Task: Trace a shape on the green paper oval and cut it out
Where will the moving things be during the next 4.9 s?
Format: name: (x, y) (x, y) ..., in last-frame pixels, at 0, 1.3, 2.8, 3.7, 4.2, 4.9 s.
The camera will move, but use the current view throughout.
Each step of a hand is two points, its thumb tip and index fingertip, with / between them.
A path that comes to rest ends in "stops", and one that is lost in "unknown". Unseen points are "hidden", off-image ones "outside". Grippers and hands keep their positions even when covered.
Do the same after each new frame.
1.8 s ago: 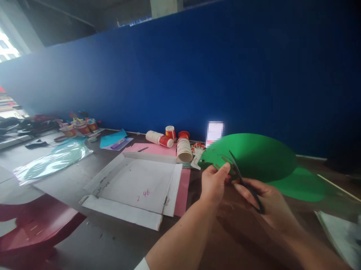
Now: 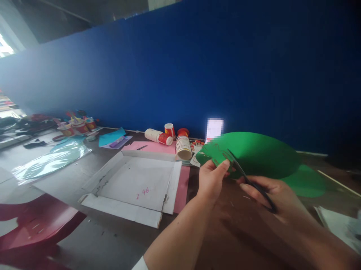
green paper oval: (254, 157) (256, 158) (257, 161) stops

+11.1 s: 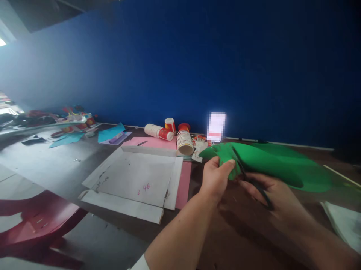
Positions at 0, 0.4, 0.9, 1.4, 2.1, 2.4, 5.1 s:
black-handled scissors: (247, 177) (247, 177) (247, 177) (247, 178) (249, 177) (250, 178) (267, 181)
left hand: (237, 158)/(231, 165) (236, 158)/(230, 164) (236, 158)/(230, 164) (234, 159)/(229, 164) (239, 161)/(231, 167) (240, 162)/(233, 167) (244, 166)/(239, 170)
right hand: (236, 184)/(232, 179) (237, 182)/(231, 178) (238, 182)/(232, 178) (239, 180)/(232, 179) (238, 186)/(234, 178) (239, 187)/(235, 178) (260, 196)/(261, 194)

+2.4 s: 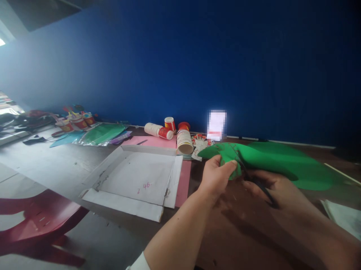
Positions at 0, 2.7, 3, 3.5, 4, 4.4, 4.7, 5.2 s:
black-handled scissors: (250, 176) (266, 179) (269, 180) (268, 177) (272, 178) (273, 179) (272, 177) (250, 171)
left hand: (240, 160)/(233, 165) (244, 165)/(239, 168) (248, 166)/(242, 169) (248, 167)/(239, 170) (248, 168)/(241, 170) (246, 170)/(242, 169) (249, 168)/(242, 170) (244, 159)/(239, 167)
right hand: (239, 185)/(235, 176) (260, 194)/(261, 192) (263, 195)/(263, 193) (260, 193)/(260, 190) (265, 190)/(266, 192) (270, 168)/(270, 169) (261, 188)/(261, 187) (241, 180)/(235, 174)

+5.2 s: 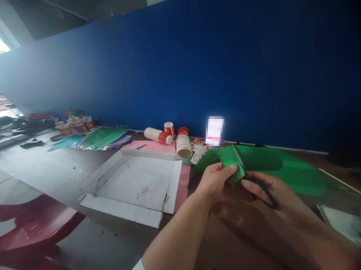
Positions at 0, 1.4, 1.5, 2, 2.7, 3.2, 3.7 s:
black-handled scissors: (247, 175) (251, 180) (252, 181) (257, 183) (259, 183) hidden hidden
left hand: (241, 164)/(237, 172) (241, 168)/(237, 175) (241, 169)/(237, 177) (241, 171)/(233, 178) (241, 172)/(234, 178) stops
right hand: (239, 184)/(233, 179) (241, 190)/(235, 182) (243, 192)/(237, 184) (248, 196)/(242, 187) (248, 189)/(255, 197) unknown

